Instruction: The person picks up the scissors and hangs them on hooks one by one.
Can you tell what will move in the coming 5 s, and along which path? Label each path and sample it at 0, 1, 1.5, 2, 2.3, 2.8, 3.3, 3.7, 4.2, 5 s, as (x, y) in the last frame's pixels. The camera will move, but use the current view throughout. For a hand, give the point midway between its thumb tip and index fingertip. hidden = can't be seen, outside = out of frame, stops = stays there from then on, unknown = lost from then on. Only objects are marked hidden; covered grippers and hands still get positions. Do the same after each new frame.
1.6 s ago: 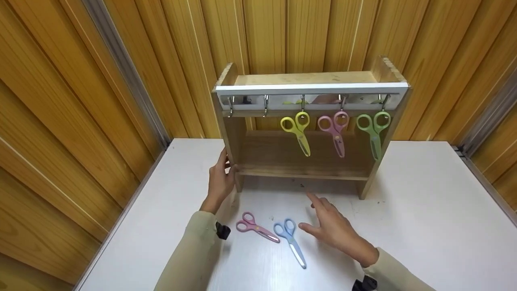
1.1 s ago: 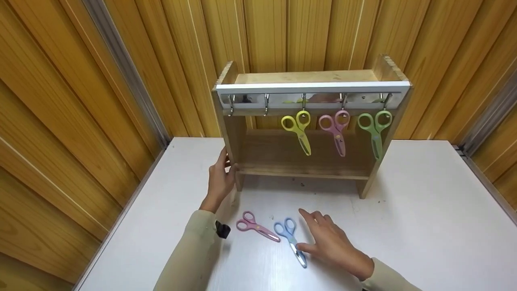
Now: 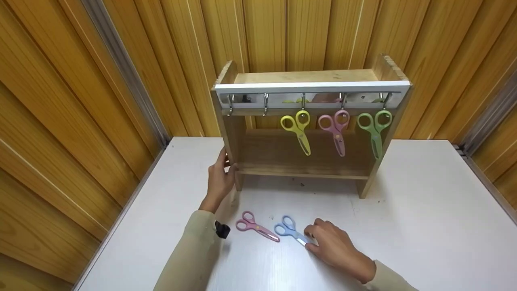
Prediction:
light blue scissors: (294, 233) (294, 232) (294, 230) (293, 230) (292, 230) (291, 229) (288, 216) (284, 202) (276, 179) (264, 144)
right hand: (311, 244) (313, 245) (312, 242) (312, 239) (312, 239) (313, 236) (310, 225) (306, 212) (299, 191) (282, 160)

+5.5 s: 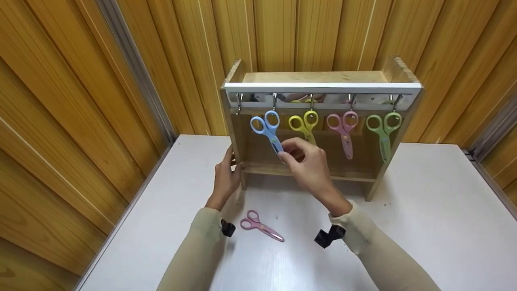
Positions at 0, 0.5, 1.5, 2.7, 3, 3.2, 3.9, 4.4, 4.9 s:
right hand: (284, 154) (280, 152) (284, 155) (285, 157) (285, 159) (285, 165) (273, 207) (274, 230) (277, 236)

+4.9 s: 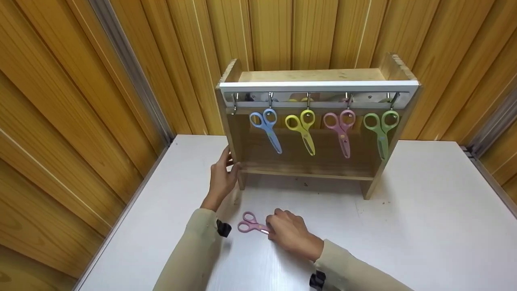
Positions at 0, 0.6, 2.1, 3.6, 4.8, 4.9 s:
pink scissors: (258, 226) (259, 226) (273, 203) (235, 140) (238, 133) (238, 133)
right hand: (275, 237) (275, 234) (291, 210) (251, 154) (250, 149) (250, 149)

